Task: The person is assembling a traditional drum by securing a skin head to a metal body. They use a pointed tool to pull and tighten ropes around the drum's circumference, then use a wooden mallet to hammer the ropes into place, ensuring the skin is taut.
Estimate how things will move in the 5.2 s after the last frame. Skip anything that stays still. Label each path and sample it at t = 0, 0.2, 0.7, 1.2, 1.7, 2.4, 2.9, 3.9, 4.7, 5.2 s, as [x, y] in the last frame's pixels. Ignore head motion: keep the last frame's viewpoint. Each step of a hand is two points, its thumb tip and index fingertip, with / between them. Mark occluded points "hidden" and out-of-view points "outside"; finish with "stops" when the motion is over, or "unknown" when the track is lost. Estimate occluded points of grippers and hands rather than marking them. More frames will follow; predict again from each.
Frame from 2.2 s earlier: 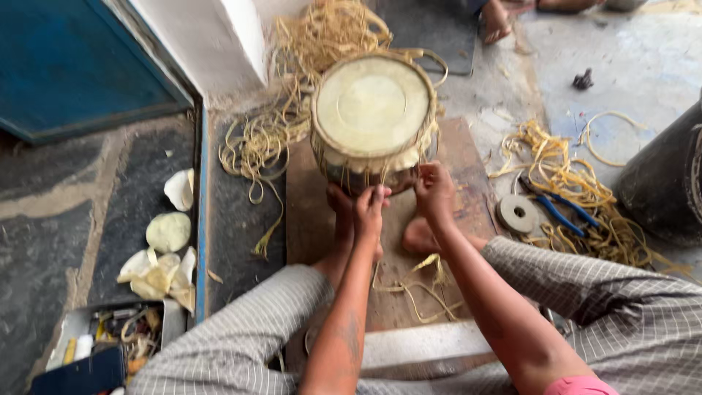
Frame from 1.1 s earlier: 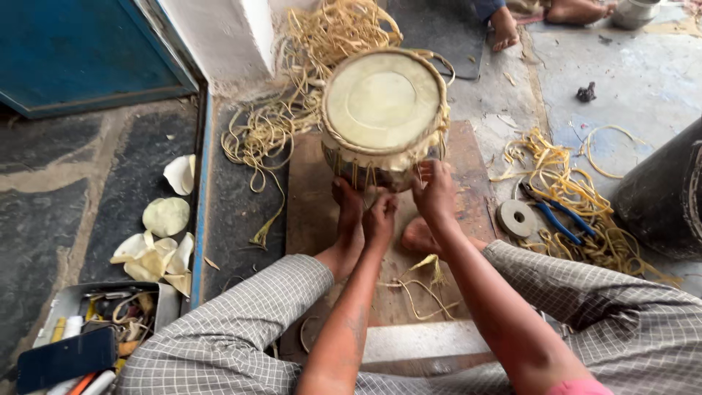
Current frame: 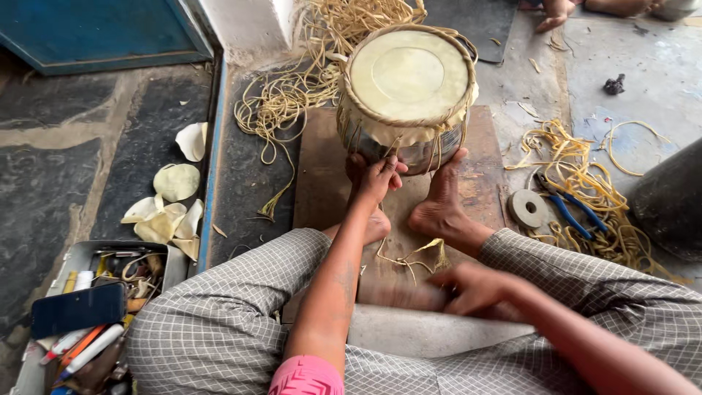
metal drum with skin head: [407, 97] [394, 90] [407, 101] [414, 84] [413, 95] [404, 92] [393, 98] [406, 108] [404, 103] [409, 127]
thick wooden mallet stick: [428, 294] [475, 247] [519, 138] [423, 139] [435, 227] [437, 341] [437, 341] [437, 341] [437, 341] [450, 294]
rawhide lacing rope: [393, 159] [382, 156] [397, 169] [397, 170] [397, 168] [398, 168] [393, 173] [406, 185] [414, 166] [398, 163]
left hand: [392, 159]/[403, 169] [384, 156]/[395, 166] [398, 168]/[400, 188] [394, 168]/[395, 180] [395, 175]/[401, 181] [400, 171]/[397, 177] [396, 175]/[394, 179] [411, 193]/[410, 190] [418, 166]/[422, 181] [401, 166]/[399, 185]
right hand: [454, 313]/[428, 285] [473, 262]/[456, 227] [517, 180]/[534, 112] [435, 176]/[437, 128] [435, 252]/[429, 212] [425, 154]/[435, 149] [420, 162]/[425, 162] [433, 163]/[436, 154] [423, 253]/[416, 230] [473, 319]/[442, 281]

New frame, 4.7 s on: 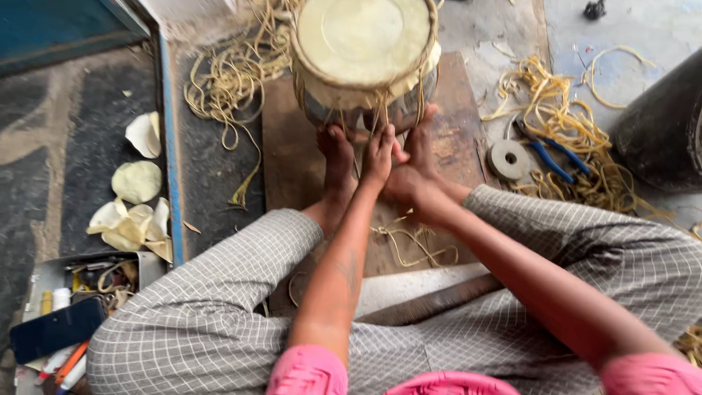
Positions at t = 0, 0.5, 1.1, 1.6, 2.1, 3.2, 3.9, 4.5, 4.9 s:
metal drum with skin head: [364, 55] [373, 83] [370, 46] [374, 53] [363, 58] [370, 48] [366, 46] [375, 64] [380, 63]
thick wooden mallet stick: [433, 302] [431, 256] [473, 127] [381, 128] [388, 171] [424, 295] hidden hidden hidden
rawhide lacing rope: [384, 126] [366, 125] [372, 130] [366, 162] [359, 204] [368, 137] [374, 133] [411, 144] [404, 135]
left hand: [388, 125]/[395, 141] [369, 128]/[372, 148] [372, 132]/[377, 157] [372, 138]/[372, 149] [366, 145]/[373, 144] [376, 144]/[375, 145] [376, 137]/[373, 141] [412, 158]/[412, 145] [404, 143]/[402, 143]
right hand: [403, 217]/[393, 194] [455, 278]/[423, 243] [471, 166]/[480, 100] [384, 161]/[379, 98] [388, 195]/[377, 145] [401, 121]/[412, 112] [400, 128]/[402, 127] [414, 147]/[417, 148] [412, 129]/[418, 129]

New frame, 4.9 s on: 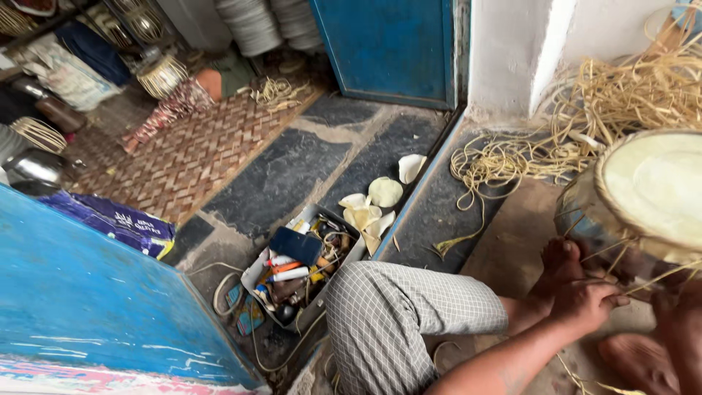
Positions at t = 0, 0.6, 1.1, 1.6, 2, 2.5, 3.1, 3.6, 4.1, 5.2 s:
metal drum with skin head: [645, 208] [643, 206] [664, 202] [663, 193] outside [645, 186] [660, 186] [666, 188] [648, 196] [662, 171]
thick wooden mallet stick: hidden hidden hidden hidden outside outside outside [697, 248] outside outside
rawhide lacing rope: [631, 291] [648, 276] [633, 249] [633, 240] [643, 266] [589, 252] [595, 265] [590, 272] [584, 271] [629, 266]
left hand: [626, 299]/[622, 297] [659, 277]/[648, 296] [643, 249]/[621, 233] [643, 242]/[628, 251] [649, 257]/[633, 271] [587, 245]/[577, 265] [598, 270]/[583, 291] [592, 270]/[584, 277] [583, 277]/[580, 280] [606, 267]/[602, 264]
right hand: [647, 290]/[655, 295] [615, 310]/[633, 300] [628, 309]/[650, 297] [638, 318]/[653, 302] [666, 341]/[653, 318] outside [692, 288]/outside [637, 286]/[666, 216] outside [652, 278]/[637, 289]

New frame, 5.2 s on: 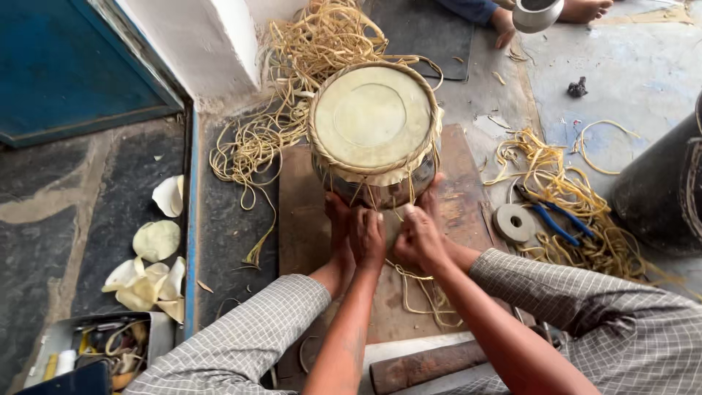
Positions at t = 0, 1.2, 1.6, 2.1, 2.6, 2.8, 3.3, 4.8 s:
metal drum with skin head: [374, 132] [379, 129] [378, 146] [383, 143] [378, 140] [377, 143] [394, 142] [382, 139]
thick wooden mallet stick: [433, 363] [459, 380] [463, 367] [454, 247] [447, 148] [429, 139] [368, 194] hidden
rawhide lacing rope: [393, 211] [381, 194] [365, 207] [377, 214] [374, 213] [375, 217] [386, 225] [378, 216]
left hand: [381, 220]/[378, 219] [381, 196]/[383, 204] [366, 210]/[359, 222] [368, 215]/[365, 224] [366, 217]/[335, 209] [362, 216]/[346, 212] [379, 223]/[379, 225] [380, 228]/[377, 228]
right hand: [408, 211]/[406, 224] [446, 374]/[432, 355] [465, 380]/[439, 345] [470, 258]/[476, 196] [470, 215]/[497, 130] [447, 207]/[469, 157] [401, 232]/[389, 180] [407, 203]/[417, 203]

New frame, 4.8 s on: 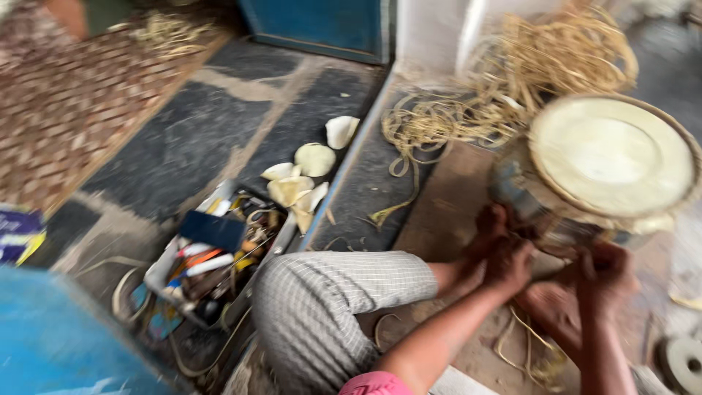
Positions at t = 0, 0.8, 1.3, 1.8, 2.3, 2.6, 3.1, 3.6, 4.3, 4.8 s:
metal drum with skin head: [601, 170] [605, 178] [609, 185] [620, 174] [633, 187] [588, 137] [666, 242] [582, 169] [603, 178] [615, 170]
thick wooden mallet stick: hidden hidden hidden hidden outside outside outside outside [673, 252] [631, 235]
rawhide lacing rope: [537, 244] [566, 256] [563, 266] [579, 257] [589, 215] [550, 183] [609, 301] [530, 234] [543, 250] [548, 244]
left hand: [531, 257]/[527, 255] [547, 254]/[540, 253] [551, 283]/[552, 279] [566, 249]/[563, 247] [598, 213]/[598, 232] [584, 187]/[586, 203] [624, 299]/[628, 311] [525, 235]/[521, 265] [546, 254]/[531, 270] [540, 247]/[532, 256]
right hand: [583, 251]/[596, 258] [583, 266]/[565, 278] [577, 282]/[587, 274] [565, 281]/[573, 274] outside outside/[506, 390] [551, 342]/[549, 307] outside/[654, 357] [647, 282]/[696, 231] [612, 256]/[639, 202]

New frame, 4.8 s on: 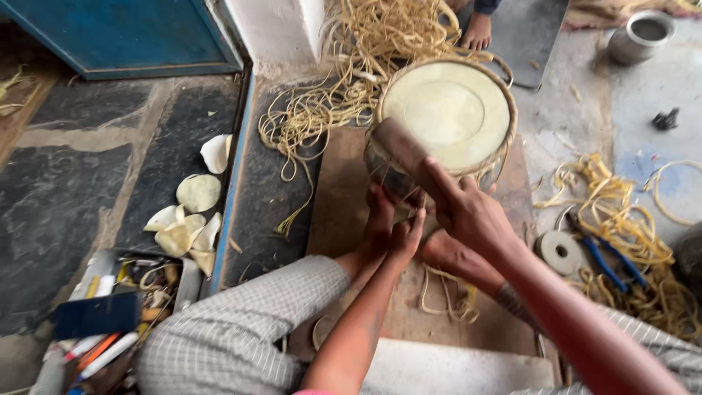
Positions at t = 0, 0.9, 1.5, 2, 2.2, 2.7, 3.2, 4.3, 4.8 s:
metal drum with skin head: [443, 129] [446, 146] [448, 148] [438, 140] [438, 142] [454, 145] [436, 138] [477, 135] [510, 157]
thick wooden mallet stick: [444, 192] hidden hidden hidden hidden [454, 315] [454, 315] outside [518, 361]
rawhide lacing rope: [421, 208] [431, 204] [439, 209] [431, 205] [430, 197] [451, 231] [452, 204] [456, 180] [493, 216]
left hand: [416, 215]/[415, 223] [432, 206]/[431, 212] [437, 212]/[434, 218] [433, 218]/[427, 222] [431, 214]/[426, 216] [450, 243]/[445, 237] [451, 203]/[452, 204] [468, 172]/[472, 179] [500, 207]/[500, 203]

